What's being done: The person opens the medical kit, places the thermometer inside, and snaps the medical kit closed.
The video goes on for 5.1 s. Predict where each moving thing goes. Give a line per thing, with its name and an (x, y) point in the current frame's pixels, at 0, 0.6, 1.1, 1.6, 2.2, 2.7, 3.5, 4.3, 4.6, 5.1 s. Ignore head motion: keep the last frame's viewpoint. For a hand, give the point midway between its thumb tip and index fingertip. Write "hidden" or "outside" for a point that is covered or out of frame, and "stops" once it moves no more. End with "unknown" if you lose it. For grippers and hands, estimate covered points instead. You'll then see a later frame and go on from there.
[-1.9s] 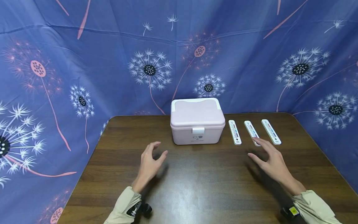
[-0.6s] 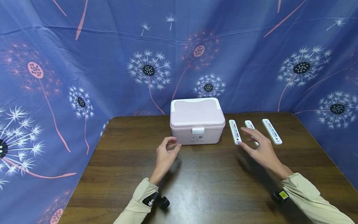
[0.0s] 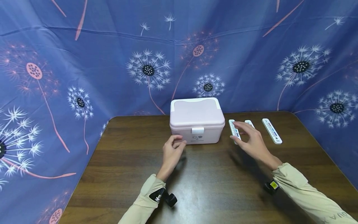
left hand: (187, 140) (191, 138) (193, 136) (197, 132) (198, 130) (198, 130) (198, 130) (198, 131) (198, 132) (198, 135)
right hand: (236, 131) (230, 125) (224, 122) (220, 121) stops

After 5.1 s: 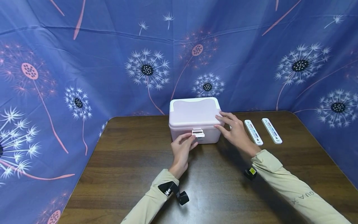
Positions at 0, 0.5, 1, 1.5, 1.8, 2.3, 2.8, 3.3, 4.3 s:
left hand: (197, 135) (197, 138) (197, 138) (187, 132) (178, 127) (178, 124) (178, 124) (177, 121) (176, 115)
right hand: (220, 122) (220, 122) (220, 122) (220, 122) (222, 121) (224, 121) (224, 121) (224, 120) (225, 113)

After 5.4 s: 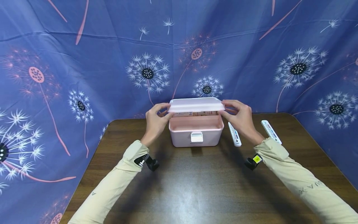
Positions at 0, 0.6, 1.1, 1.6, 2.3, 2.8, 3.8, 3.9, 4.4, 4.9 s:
pink medical kit box: (196, 122) (197, 121) (196, 121) (196, 120) (196, 117) (195, 115) (195, 111) stops
left hand: (175, 109) (175, 105) (174, 100) (175, 97) (174, 90) (173, 86) (173, 77) stops
right hand: (225, 107) (224, 102) (224, 97) (224, 94) (223, 86) (222, 82) (220, 72) (221, 72) (221, 70) (219, 73)

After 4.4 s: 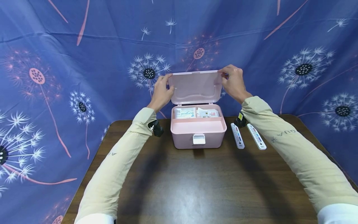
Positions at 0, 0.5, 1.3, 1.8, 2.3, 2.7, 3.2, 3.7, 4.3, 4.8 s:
left hand: (176, 79) (176, 79) (173, 86) (171, 94) (172, 101) (172, 105) (175, 112) (177, 116) (178, 122) (180, 124)
right hand: (225, 71) (223, 74) (229, 79) (232, 85) (235, 90) (238, 94) (238, 100) (241, 106) (241, 111) (242, 114)

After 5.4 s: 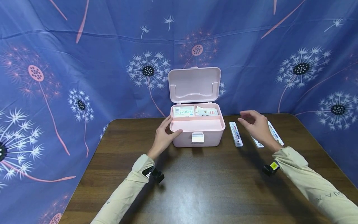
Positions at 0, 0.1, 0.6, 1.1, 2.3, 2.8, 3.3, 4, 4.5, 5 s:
right hand: (244, 116) (244, 117) (244, 121) (243, 125) (242, 135) (242, 139) (242, 141) (242, 143) (244, 143) (245, 142)

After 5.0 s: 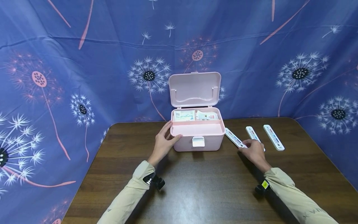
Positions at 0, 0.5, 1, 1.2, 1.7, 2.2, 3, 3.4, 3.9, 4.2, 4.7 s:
thermometer in white case: (235, 139) (237, 137) (238, 136) (238, 135) (240, 132) (242, 130) (241, 127) (241, 127) (240, 126) (238, 126) (236, 126)
right hand: (246, 146) (248, 144) (250, 143) (251, 142) (253, 139) (256, 138) (257, 135) (257, 135) (256, 134) (255, 134) (251, 133)

